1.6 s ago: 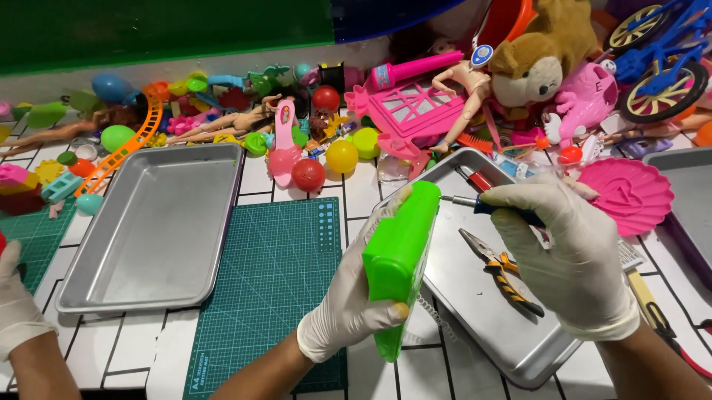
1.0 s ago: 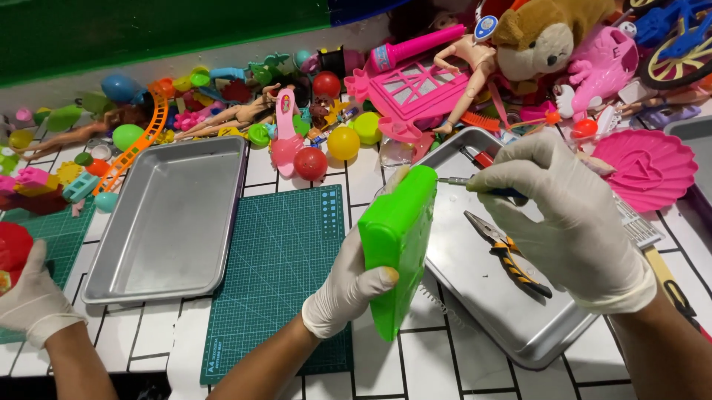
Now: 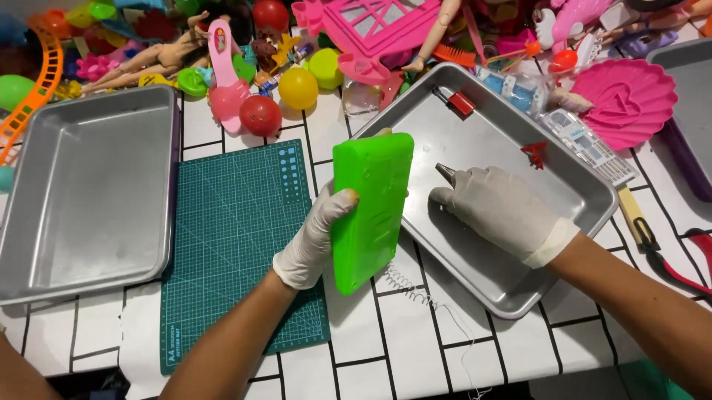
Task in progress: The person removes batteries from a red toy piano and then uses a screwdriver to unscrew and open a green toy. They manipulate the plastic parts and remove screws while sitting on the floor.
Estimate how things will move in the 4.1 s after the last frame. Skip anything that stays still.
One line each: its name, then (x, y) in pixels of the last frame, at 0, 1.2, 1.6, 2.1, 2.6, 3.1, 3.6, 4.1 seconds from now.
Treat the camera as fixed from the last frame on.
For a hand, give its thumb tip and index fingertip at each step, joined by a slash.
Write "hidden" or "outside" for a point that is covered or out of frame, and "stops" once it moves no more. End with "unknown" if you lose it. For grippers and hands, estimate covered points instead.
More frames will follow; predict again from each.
green plastic toy phone: (372, 209) (369, 213) (363, 213) (365, 224) (381, 177) (487, 115) (438, 89) (485, 104)
blue-handled screwdriver: hidden hidden hidden hidden hidden outside (644, 104) (571, 134)
left hand: (364, 185)/(387, 146) (365, 187)/(382, 148) (359, 184)/(383, 156) (340, 186)/(390, 144) (340, 173)/(404, 49) (499, 62)/outside (462, 103)/outside (496, 114)/outside
right hand: (454, 201)/(446, 193) (436, 200)/(439, 180) (464, 170)/(465, 156) (464, 151)/(461, 113) (510, 96)/(487, 42) (654, 64)/outside (550, 108)/(551, 48) (555, 127)/(551, 89)

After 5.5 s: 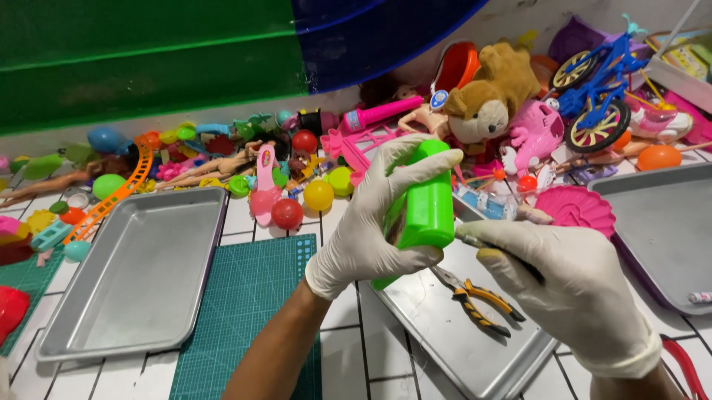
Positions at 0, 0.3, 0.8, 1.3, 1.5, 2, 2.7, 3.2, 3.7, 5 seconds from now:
green plastic toy phone: (422, 209) (430, 207) (422, 207) (426, 198) (432, 199) (426, 203) (424, 197) (429, 195) (431, 197) (433, 203)
blue-handled screwdriver: (501, 252) (495, 250) (483, 245) (500, 228) (501, 231) (495, 233) (490, 223) (497, 221) stops
left hand: (445, 251)/(453, 158) (451, 254)/(465, 163) (446, 240)/(454, 157) (444, 232)/(450, 149) (452, 239)/(457, 150) (448, 248)/(452, 156) (446, 232)/(443, 148) (454, 233)/(446, 143) (455, 235)/(442, 142) (457, 233)/(446, 147)
right hand: (483, 253)/(469, 230) (504, 255)/(478, 243) (480, 239)/(470, 215) (474, 243)/(474, 203) (508, 221)/(476, 208) (488, 246)/(485, 228) (477, 230)/(482, 206) (492, 231)/(489, 204) (494, 224)/(486, 191) (489, 224)/(491, 206)

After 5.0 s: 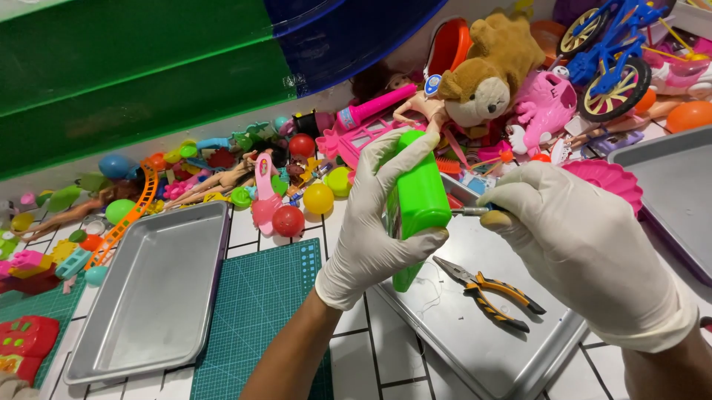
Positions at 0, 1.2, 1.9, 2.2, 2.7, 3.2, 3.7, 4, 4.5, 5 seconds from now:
green plastic toy phone: (418, 200) (415, 197) (402, 202) (409, 224) (421, 213) (412, 196) (410, 197) (409, 197) (417, 197) (398, 197)
blue-handled screwdriver: (494, 210) (478, 211) (490, 208) (476, 228) (448, 242) (455, 232) (459, 230) (461, 232) (479, 228) (502, 221)
left hand: (447, 232)/(429, 137) (443, 233)/(425, 136) (416, 216)/(421, 133) (387, 225)/(431, 141) (405, 246)/(441, 152) (426, 243)/(425, 138) (430, 240)/(424, 141) (428, 240)/(426, 137) (438, 241)/(432, 140) (422, 219)/(408, 129)
right hand: (488, 216)/(488, 196) (471, 216)/(470, 196) (473, 208)/(474, 191) (468, 227)/(452, 203) (450, 243)/(440, 214) (452, 240)/(444, 204) (453, 238)/(451, 209) (457, 230)/(450, 211) (466, 225)/(464, 211) (492, 232)/(483, 208)

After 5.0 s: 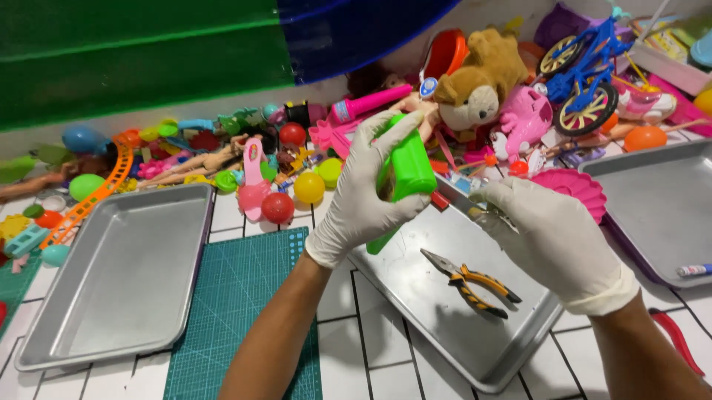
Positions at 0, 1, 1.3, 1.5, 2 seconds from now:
green plastic toy phone: (405, 178) (313, 156) (330, 166) (370, 119) (358, 99)
blue-handled screwdriver: (492, 210) (401, 243) (434, 240) (459, 214) (435, 232)
left hand: (427, 199)/(419, 114) (236, 147)/(270, 106) (238, 142)/(293, 84) (316, 149)/(380, 120) (339, 174)/(364, 127)
right hand: (482, 220)/(476, 197) (413, 245)/(384, 216) (397, 230)/(409, 191) (415, 203)/(435, 167) (427, 238)/(423, 211)

